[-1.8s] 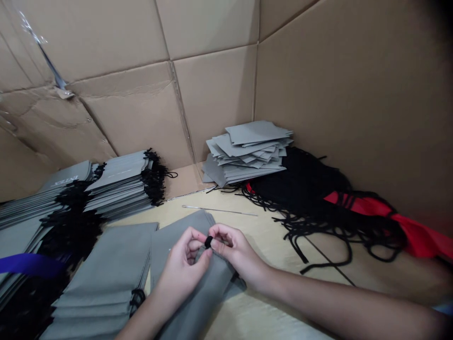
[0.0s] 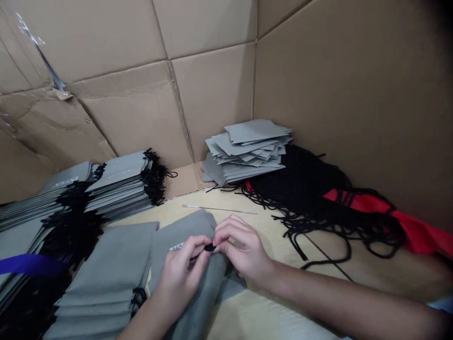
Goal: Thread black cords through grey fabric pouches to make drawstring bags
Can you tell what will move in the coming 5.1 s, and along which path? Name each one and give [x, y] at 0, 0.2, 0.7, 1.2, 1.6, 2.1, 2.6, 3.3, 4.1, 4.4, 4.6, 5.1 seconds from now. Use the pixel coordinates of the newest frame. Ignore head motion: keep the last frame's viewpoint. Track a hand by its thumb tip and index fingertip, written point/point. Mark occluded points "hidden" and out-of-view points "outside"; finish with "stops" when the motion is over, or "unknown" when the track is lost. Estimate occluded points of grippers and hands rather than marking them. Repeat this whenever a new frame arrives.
black drawstring cord: [210, 247] [209, 243] [205, 242] [207, 238] [208, 238] [206, 240] [209, 239] [209, 240] [208, 237] stops
left hand: [205, 252]/[211, 247] [208, 249]/[212, 243] [210, 242]/[201, 244] [213, 243]/[207, 243] [212, 243]/[209, 245] [211, 244]/[208, 247] [214, 246]/[215, 243] [210, 249]/[209, 252] [211, 245]/[210, 240] [209, 244]/[214, 238] [210, 245]/[215, 238] [208, 242]/[206, 236]
right hand: [214, 240]/[215, 248] [209, 240]/[213, 241] [205, 243]/[208, 239] [207, 235]/[211, 238] [208, 234]/[209, 237] [206, 243]/[211, 240] [208, 236]/[209, 240] [207, 233]/[210, 242] [207, 235]/[211, 237] [206, 236]/[212, 236] [208, 235]/[212, 236] [208, 229]/[210, 232]

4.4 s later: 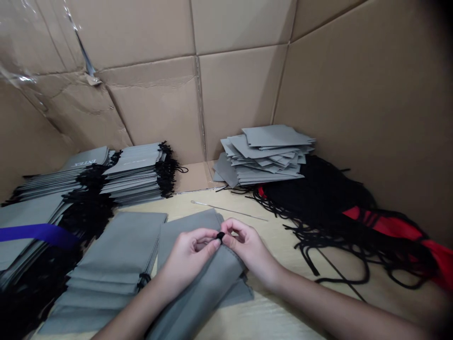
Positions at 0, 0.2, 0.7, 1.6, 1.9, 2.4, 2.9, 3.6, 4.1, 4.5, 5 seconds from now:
grey fabric pouch: [204, 291] [205, 290] [202, 291] [191, 288] [187, 291] [185, 295] [188, 283] [207, 282] [202, 287] stops
left hand: [221, 242]/[225, 238] [221, 243]/[226, 238] [220, 241]/[217, 234] [213, 241]/[212, 237] [216, 238]/[211, 247] [217, 241]/[214, 253] [210, 231]/[203, 248] [217, 238]/[225, 251] [221, 244]/[220, 255] [215, 245]/[207, 258] [213, 243]/[214, 257]
right hand: [219, 234]/[224, 236] [220, 234]/[224, 235] [221, 228]/[221, 231] [226, 229]/[223, 231] [235, 221]/[229, 225] [236, 226]/[235, 235] [228, 217]/[232, 220] [220, 232]/[226, 239] [223, 224]/[226, 230] [228, 214]/[220, 219] [218, 237]/[220, 235]

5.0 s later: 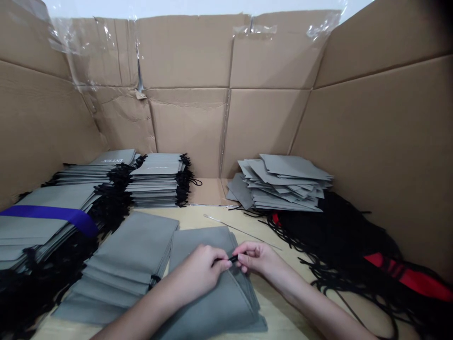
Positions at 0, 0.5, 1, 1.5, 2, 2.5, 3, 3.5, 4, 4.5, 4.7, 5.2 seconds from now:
grey fabric pouch: [215, 304] [216, 302] [217, 303] [222, 302] [222, 297] [218, 304] [220, 296] [220, 301] [223, 306] [224, 318] [225, 325] [225, 326]
black drawstring cord: [234, 259] [235, 255] [241, 249] [242, 253] [232, 252] [238, 261] [233, 243] [235, 246] [237, 254] [238, 263] [237, 266] [237, 272]
left hand: [230, 260]/[228, 275] [229, 260]/[229, 268] [234, 256]/[230, 272] [244, 261]/[242, 274] [232, 256]/[230, 273] [238, 267]/[231, 269] [235, 246]/[232, 264] [240, 251]/[235, 267] [242, 257]/[238, 263] [237, 267]/[234, 254] [239, 274]/[238, 257] [239, 276]/[232, 260]
right hand: [236, 255]/[235, 254] [240, 249]/[241, 249] [248, 242]/[250, 237] [245, 246]/[243, 245] [231, 261]/[241, 279] [237, 253]/[247, 274] [235, 253]/[234, 252] [234, 262]/[235, 250] [243, 259]/[242, 262] [242, 263]/[234, 267] [244, 267]/[236, 272] [249, 279]/[234, 281]

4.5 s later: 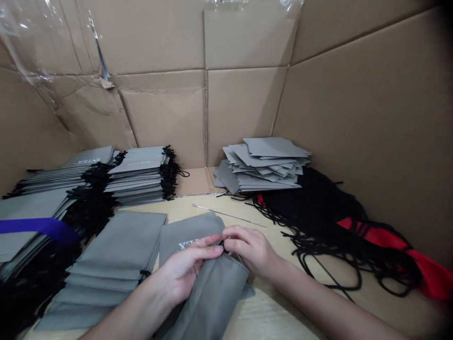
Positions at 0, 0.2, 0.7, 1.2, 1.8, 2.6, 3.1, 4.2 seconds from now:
grey fabric pouch: [211, 298] [212, 305] [211, 306] [210, 310] [204, 296] [205, 301] [202, 302] [192, 308]
black drawstring cord: [223, 246] [222, 249] [222, 254] [222, 260] [214, 241] [221, 245] [220, 247] [218, 248]
left hand: [221, 250]/[220, 238] [223, 256]/[223, 240] [223, 258]/[218, 244] [225, 261]/[214, 248] [216, 245]/[206, 232] [225, 251]/[213, 233] [225, 256]/[213, 240] [226, 256]/[211, 239]
right hand: [227, 245]/[220, 250] [228, 249]/[220, 255] [233, 259]/[218, 263] [229, 252]/[224, 263] [216, 239]/[217, 241] [221, 236]/[221, 247] [220, 237]/[216, 249] [221, 239]/[216, 251]

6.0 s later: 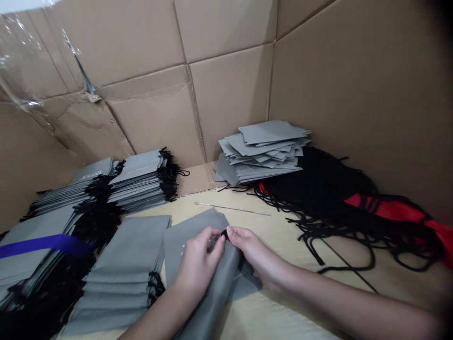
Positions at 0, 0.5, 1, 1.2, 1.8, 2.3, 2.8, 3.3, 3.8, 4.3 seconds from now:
left hand: [222, 238]/[226, 237] [225, 240]/[218, 241] [219, 242]/[215, 239] [221, 240]/[218, 237] [217, 239]/[210, 245] [216, 242]/[214, 246] [222, 244]/[221, 243] [224, 244]/[226, 239] stops
right hand: [225, 227]/[223, 239] [219, 230]/[221, 242] [220, 235]/[222, 243] [221, 236]/[222, 242] [219, 240]/[219, 241] [219, 234]/[220, 228] [221, 231]/[225, 240] [224, 229]/[227, 236] [221, 236]/[226, 242] [222, 231]/[228, 238]

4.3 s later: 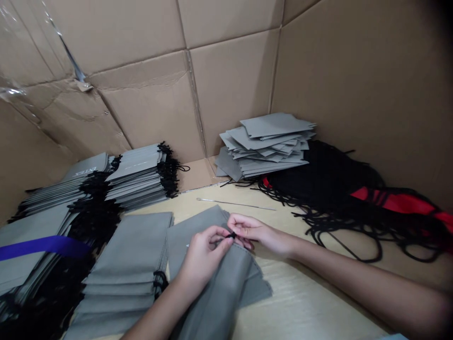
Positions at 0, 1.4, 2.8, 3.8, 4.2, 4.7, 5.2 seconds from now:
grey fabric pouch: [219, 295] [220, 295] [225, 294] [222, 290] [228, 292] [230, 290] [225, 289]
left hand: [232, 241]/[233, 238] [237, 240]/[231, 240] [233, 239]/[235, 239] [230, 233]/[234, 239] [229, 243]/[230, 252] [227, 247]/[225, 254] [232, 237]/[223, 248]
right hand: [232, 229]/[237, 236] [233, 227]/[236, 237] [230, 223]/[239, 234] [235, 210]/[236, 236] [228, 228]/[239, 237] [231, 229]/[246, 233] [227, 244]/[232, 243]

